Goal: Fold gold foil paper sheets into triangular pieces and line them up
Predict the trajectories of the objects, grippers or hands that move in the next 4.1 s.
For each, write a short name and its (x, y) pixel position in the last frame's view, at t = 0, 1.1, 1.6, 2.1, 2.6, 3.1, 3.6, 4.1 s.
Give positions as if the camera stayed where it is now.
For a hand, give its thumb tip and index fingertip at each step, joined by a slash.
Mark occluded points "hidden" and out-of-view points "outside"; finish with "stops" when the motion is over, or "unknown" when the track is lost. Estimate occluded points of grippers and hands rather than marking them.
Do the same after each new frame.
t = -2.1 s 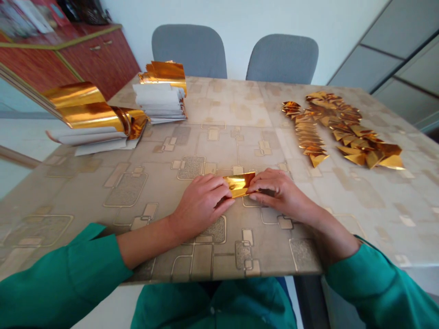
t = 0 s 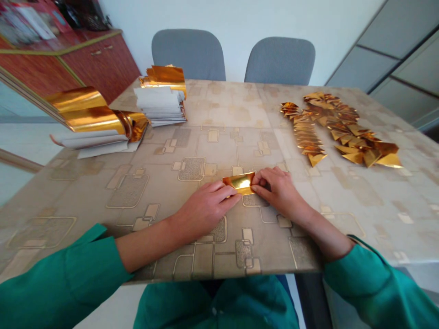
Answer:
gold foil paper sheet: (241, 184) (238, 184) (239, 185) (237, 186) (234, 188) (235, 186) (237, 192) (235, 196)
left hand: (233, 204)/(240, 197) (225, 205)/(232, 200) (232, 195)/(229, 193) (232, 200)/(228, 198) (229, 199)/(225, 197) (226, 193)/(225, 179) (224, 196)/(230, 190) (227, 195)/(230, 197)
right hand: (253, 187)/(254, 188) (256, 186)/(254, 188) (250, 181)/(251, 184) (253, 184)/(254, 187) (240, 194)/(241, 192) (241, 191)/(244, 191) (249, 188)/(240, 194) (251, 200)/(237, 197)

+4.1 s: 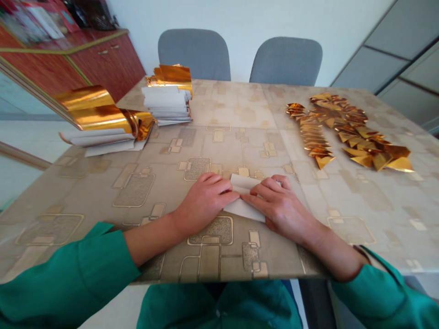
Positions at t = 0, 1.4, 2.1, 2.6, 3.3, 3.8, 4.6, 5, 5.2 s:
left hand: (233, 196)/(236, 198) (227, 203)/(233, 202) (235, 197)/(235, 193) (235, 196)/(245, 180) (233, 194)/(247, 172) (233, 194)/(249, 172) (236, 195)/(242, 184) (235, 196)/(239, 193) (237, 196)/(238, 195)
right hand: (258, 201)/(244, 198) (258, 194)/(253, 200) (255, 195)/(250, 170) (255, 196)/(251, 187) (254, 195)/(240, 179) (254, 195)/(239, 178) (251, 186)/(249, 190) (257, 191)/(246, 190) (256, 196)/(245, 193)

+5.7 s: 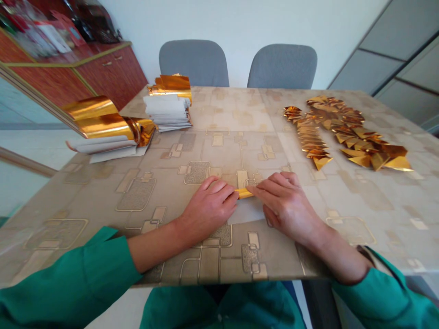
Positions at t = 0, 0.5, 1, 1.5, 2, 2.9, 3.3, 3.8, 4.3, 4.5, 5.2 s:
gold foil paper sheet: (245, 201) (246, 193) (246, 189) (247, 188) (249, 188) (249, 189) (249, 189) (249, 188) (247, 188) stops
left hand: (237, 203)/(236, 198) (240, 216)/(249, 216) (243, 211)/(247, 209) (244, 201)/(240, 204) (248, 202)/(245, 202) (248, 196)/(239, 197) (248, 196)/(239, 196) (248, 197)/(239, 196) (243, 194)/(238, 192) (248, 207)/(249, 205) (245, 210)/(249, 204)
right hand: (262, 196)/(250, 197) (259, 194)/(245, 195) (254, 206)/(250, 208) (248, 212)/(251, 206) (252, 204)/(255, 206) (252, 202)/(260, 207) (252, 200)/(259, 206) (253, 199)/(257, 202) stops

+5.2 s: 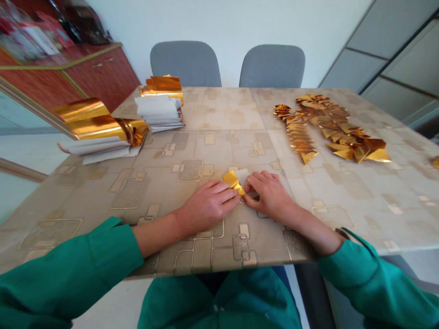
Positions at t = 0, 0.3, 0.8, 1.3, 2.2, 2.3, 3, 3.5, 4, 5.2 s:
gold foil paper sheet: (236, 182) (237, 183) (240, 179) (235, 190) (232, 190) (232, 190) (235, 189) (237, 192) (236, 196) (232, 193)
left hand: (236, 204)/(240, 198) (232, 200)/(236, 196) (240, 194)/(238, 195) (228, 206)/(231, 203) (228, 215)/(240, 206) (229, 216)/(240, 206) (227, 218)/(239, 207) (227, 213)/(230, 206) (225, 204)/(225, 201) (229, 205)/(228, 202)
right hand: (247, 194)/(247, 193) (248, 194)/(246, 192) (251, 197)/(246, 192) (249, 201)/(247, 204) (240, 198)/(245, 199) (240, 198)/(245, 199) (244, 194)/(245, 184) (249, 189)/(238, 188) (243, 202)/(240, 195) (237, 198)/(230, 192)

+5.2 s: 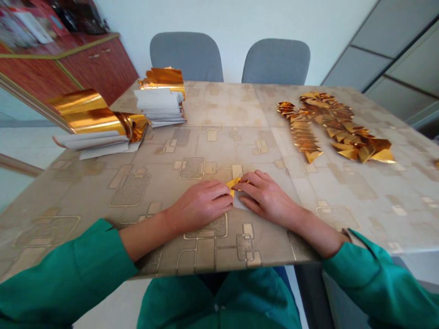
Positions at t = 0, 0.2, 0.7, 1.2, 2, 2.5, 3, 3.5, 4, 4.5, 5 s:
left hand: (233, 204)/(232, 201) (232, 207)/(234, 204) (233, 207)/(233, 203) (231, 198)/(230, 200) (235, 200)/(231, 204) (237, 199)/(230, 202) (237, 199)/(230, 204) (239, 200)/(232, 199) (240, 201)/(233, 198) (239, 204)/(239, 202) (240, 216)/(239, 208)
right hand: (241, 197)/(233, 190) (241, 198)/(233, 190) (245, 201)/(237, 194) (249, 211)/(242, 200) (249, 200)/(249, 200) (248, 198)/(252, 201) (244, 196)/(253, 201) (243, 197)/(249, 199) (245, 196)/(249, 199) (247, 197)/(248, 200) (249, 197)/(249, 200)

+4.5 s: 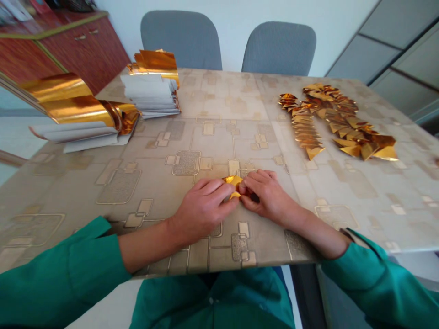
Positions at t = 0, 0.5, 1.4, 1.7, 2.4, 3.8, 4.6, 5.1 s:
gold foil paper sheet: (234, 186) (233, 186) (243, 185) (245, 183) (251, 185) (236, 189) (231, 187) (231, 186)
left hand: (235, 202)/(236, 200) (236, 214)/(235, 206) (237, 195)/(235, 198) (238, 192)/(236, 196) (243, 190)/(241, 192) (230, 192)/(233, 196) (222, 213)/(232, 205) (220, 213)/(231, 206)
right hand: (244, 195)/(245, 197) (246, 195)/(246, 197) (246, 192)/(242, 193) (247, 189)/(246, 195) (251, 185)/(250, 193) (241, 204)/(238, 205) (239, 197)/(239, 200) (236, 195)/(237, 196)

